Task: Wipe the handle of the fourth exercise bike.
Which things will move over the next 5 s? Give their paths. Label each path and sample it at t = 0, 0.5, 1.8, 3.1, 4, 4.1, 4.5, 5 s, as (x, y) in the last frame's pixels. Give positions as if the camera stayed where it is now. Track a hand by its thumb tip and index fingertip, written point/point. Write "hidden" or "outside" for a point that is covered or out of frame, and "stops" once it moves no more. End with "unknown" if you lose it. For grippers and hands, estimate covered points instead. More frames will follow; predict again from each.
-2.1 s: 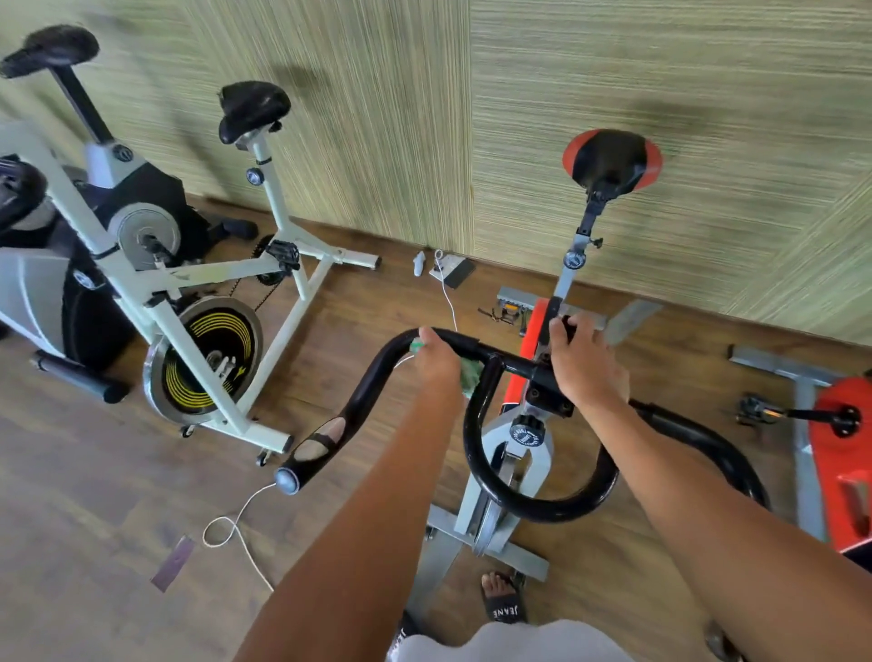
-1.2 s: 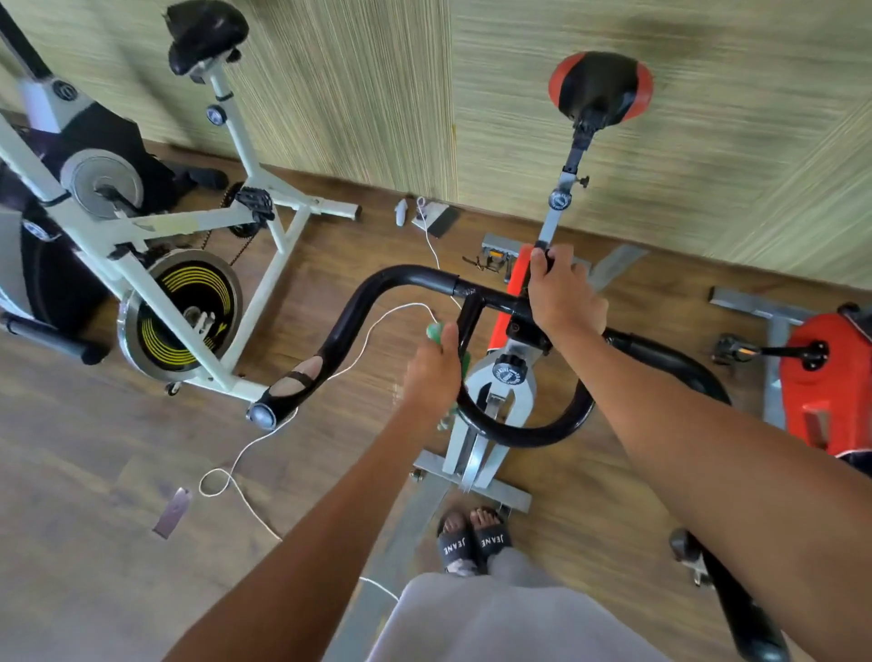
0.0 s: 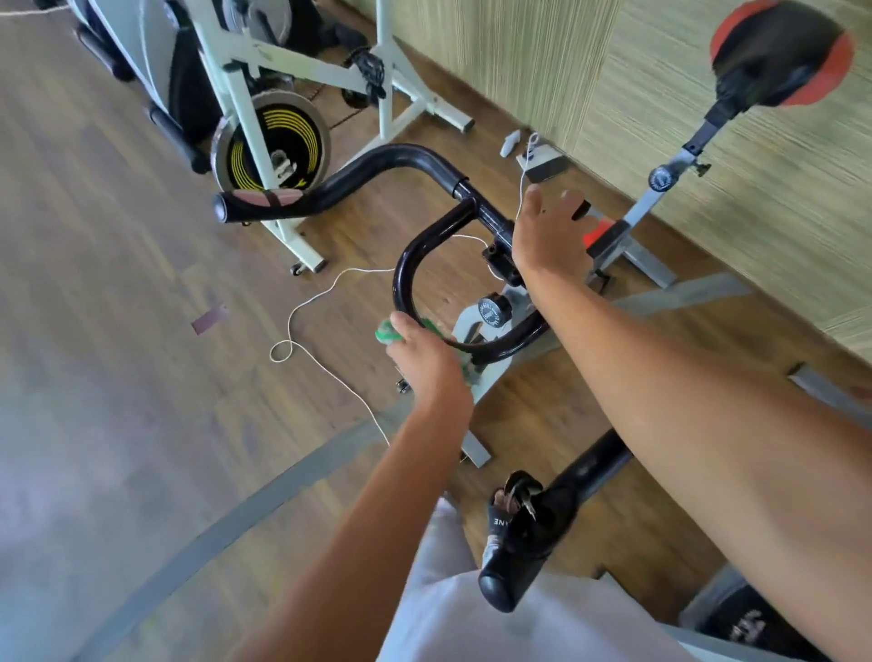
green checkered cloth: (416, 338) (403, 298) (512, 339) (549, 360) (592, 368) (609, 359) (614, 409) (500, 499)
black oval handlebar sensor pad: (522, 491) (522, 491) (522, 491) (522, 491) (574, 558) (580, 555) (548, 512) (548, 512)
left hand: (393, 316)/(423, 327) (390, 272)/(418, 297) (528, 267)/(506, 295) (572, 306)/(606, 343) (612, 313)/(617, 337) (616, 305)/(615, 330) (661, 364)/(634, 390) (584, 474)/(564, 525)
right hand: (541, 189)/(574, 194) (550, 189)/(580, 192) (534, 322)/(531, 300) (539, 325)/(550, 308) (574, 576)/(591, 541) (573, 582)/(582, 545) (694, 438)/(678, 415) (650, 435)/(662, 409)

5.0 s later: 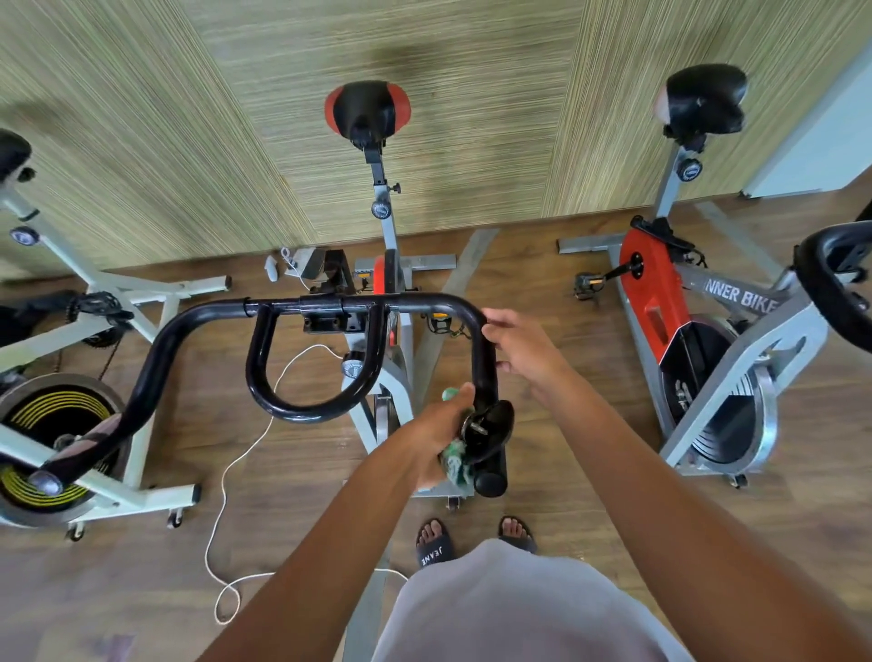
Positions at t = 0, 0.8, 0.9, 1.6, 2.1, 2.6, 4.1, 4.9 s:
green checkered cloth: (455, 450) (442, 332) (464, 318) (395, 292) (497, 374) (501, 403) (473, 324) (765, 261)
left hand: (477, 382)/(500, 422) (451, 298)/(459, 310) (467, 288)/(485, 290) (380, 319)/(371, 341) (382, 318)/(371, 337) (381, 320)/(369, 336) (374, 310)/(376, 335) (668, 248)/(692, 245)
right hand: (487, 329)/(482, 313) (500, 298)/(496, 295) (504, 275)/(473, 284) (378, 302)/(386, 285) (490, 334)/(467, 365) (484, 399)/(472, 430) (458, 342)/(484, 301) (743, 224)/(741, 225)

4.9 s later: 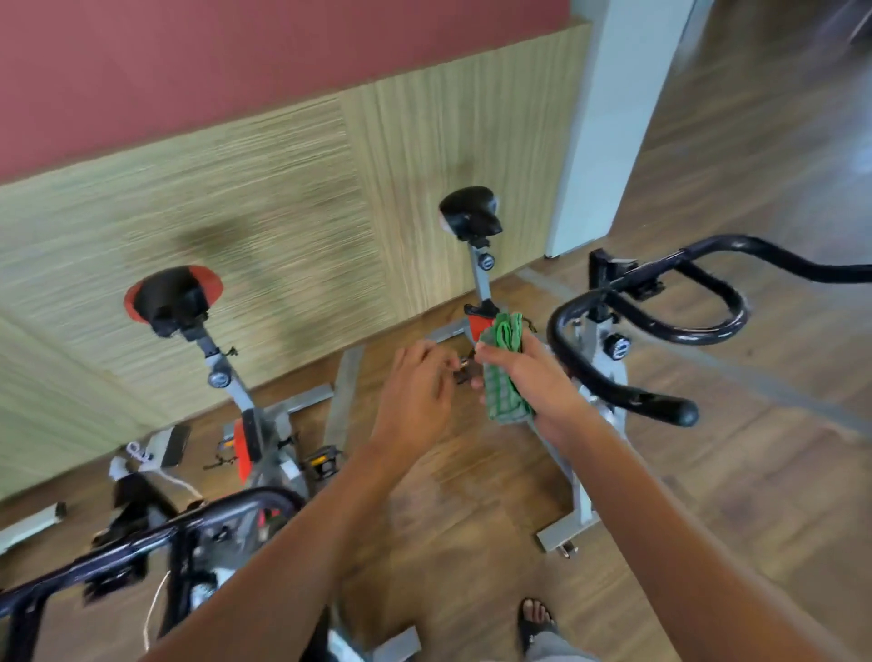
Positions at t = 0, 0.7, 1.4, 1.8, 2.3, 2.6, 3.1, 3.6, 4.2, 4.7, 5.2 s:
green checkered cloth: (505, 369) (734, 283) (861, 469) (640, 451) (644, 404) (615, 404) (571, 374) (656, 415) (605, 368) (654, 327) (677, 381)
left hand: (437, 376)/(454, 368) (691, 268)/(707, 271) (748, 407)/(743, 419) (722, 399)/(710, 424) (687, 400)/(690, 416) (683, 401)/(688, 419) (681, 400)/(684, 416) (683, 400)/(685, 414) (696, 348)/(701, 369) (690, 330)/(667, 358) (757, 360)/(738, 434)
right hand: (474, 347)/(481, 342) (717, 258)/(724, 255) outside (677, 454)/(685, 473) (666, 382)/(680, 429) (633, 392)/(648, 423) (581, 359)/(580, 392) (680, 399)/(691, 432) (623, 376)/(627, 398) (656, 333)/(656, 347) (686, 409)/(699, 437)

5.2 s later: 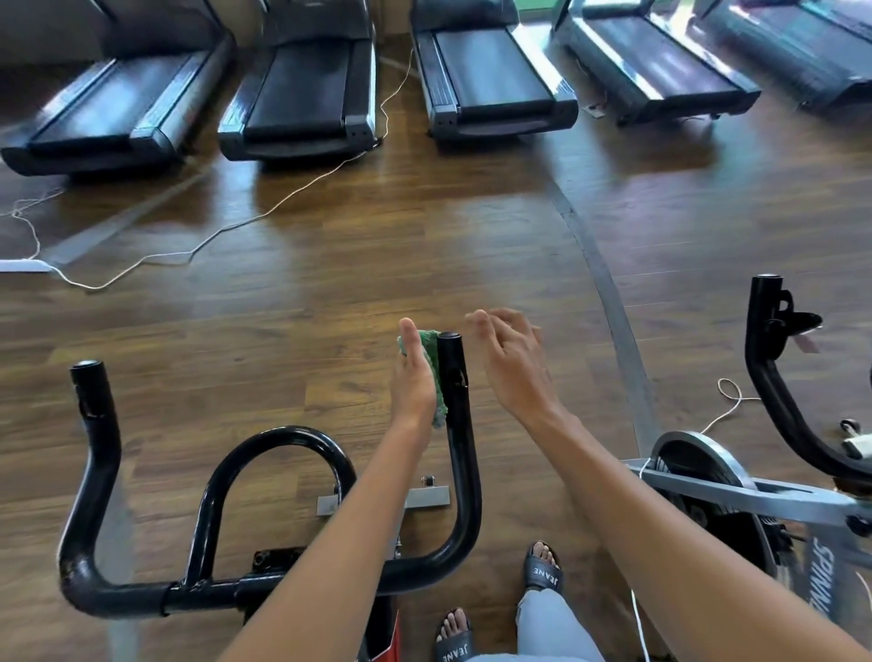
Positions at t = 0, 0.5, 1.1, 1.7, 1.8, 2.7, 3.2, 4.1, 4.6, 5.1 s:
green checkered cloth: (429, 371) (453, 313) (474, 441) (437, 405) (433, 371) (417, 557) (468, 455) (426, 361) (442, 409) (455, 545)
left hand: (405, 311)/(419, 323) (448, 283)/(467, 327) (441, 390)/(483, 435) (450, 382)/(476, 403) (442, 352)/(462, 375) (456, 567)/(413, 543) (493, 446)/(449, 459) (406, 308)/(455, 343) (459, 346)/(490, 375) (481, 528)/(477, 565)
right hand: (481, 312)/(461, 320) (468, 362)/(460, 356) (463, 370)/(460, 370) (456, 324)/(442, 334) (451, 324)/(438, 340) (450, 325)/(443, 333) (449, 330)/(449, 343) (443, 327)/(443, 333) (443, 334)/(443, 329) (443, 333)/(443, 325)

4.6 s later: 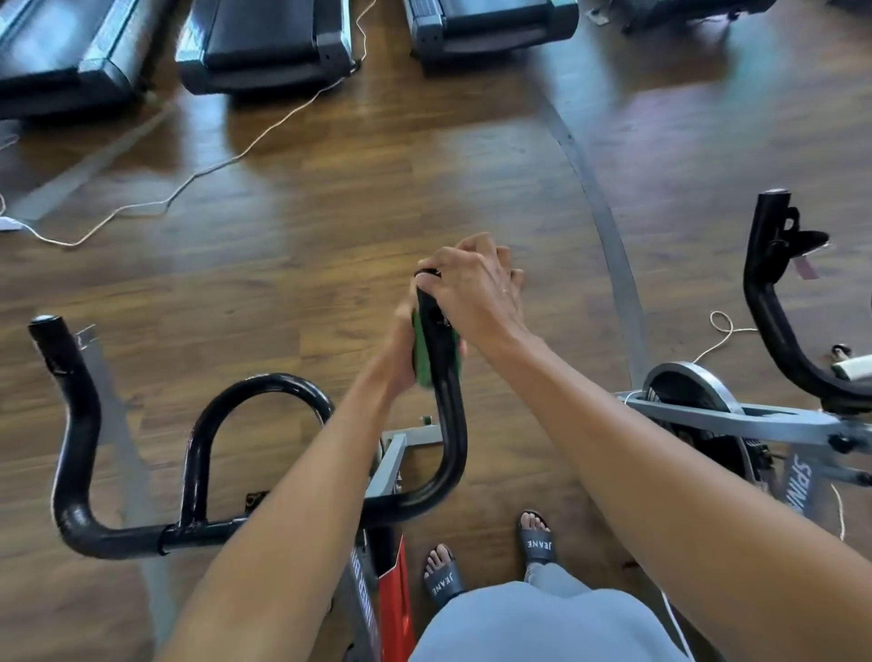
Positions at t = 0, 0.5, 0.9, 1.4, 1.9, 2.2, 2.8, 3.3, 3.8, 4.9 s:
green checkered cloth: (424, 352) (441, 482) (418, 507) (303, 471) (281, 463) (181, 539) (186, 541) (283, 516) (325, 513) (207, 460)
left hand: (439, 285)/(473, 315) (466, 465)/(463, 499) (440, 471)/(432, 512) (293, 448)/(320, 418) (155, 456)/(167, 460) (56, 483)/(29, 477) (67, 492)/(43, 477) (65, 497)/(43, 478) (69, 499)/(43, 477) (45, 499)/(40, 476)
right hand: (419, 272)/(419, 268) (420, 271)/(420, 264) (418, 273)/(422, 261) (336, 407)/(334, 400) (253, 438)/(244, 425) (178, 574)/(148, 536) (211, 552)/(159, 538) (292, 541)/(257, 503) (357, 526)/(310, 491) (156, 555)/(162, 514)

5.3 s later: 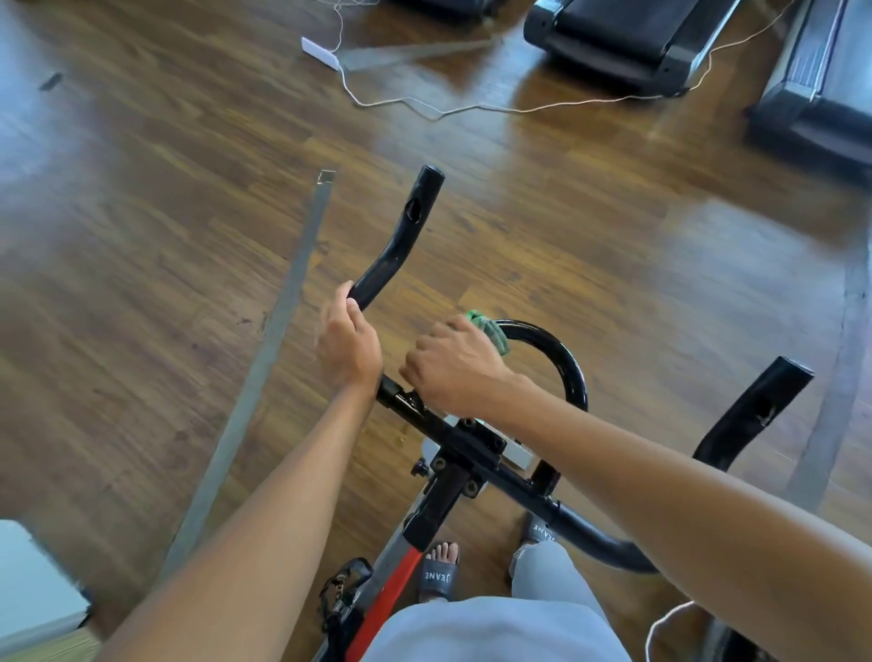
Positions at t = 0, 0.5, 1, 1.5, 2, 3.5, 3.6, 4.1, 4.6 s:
green checkered cloth: (485, 333) (567, 347) (562, 458) (563, 439) (562, 356) (553, 435) (564, 442) (503, 409) (336, 432)
left hand: (343, 300)/(345, 282) (341, 303)/(344, 282) (343, 304)/(344, 282) (339, 304)/(343, 281) (345, 307)/(348, 283) (340, 306)/(343, 282) (342, 305)/(344, 281) (408, 348)/(402, 340) (317, 390)/(342, 393)
right hand: (399, 355)/(421, 366) (565, 328)/(560, 360) (592, 400)/(544, 417) (611, 378)/(538, 404) (514, 292)/(527, 362) (589, 379)/(540, 398) (577, 388)/(542, 407) (494, 388)/(491, 376) (356, 406)/(337, 382)

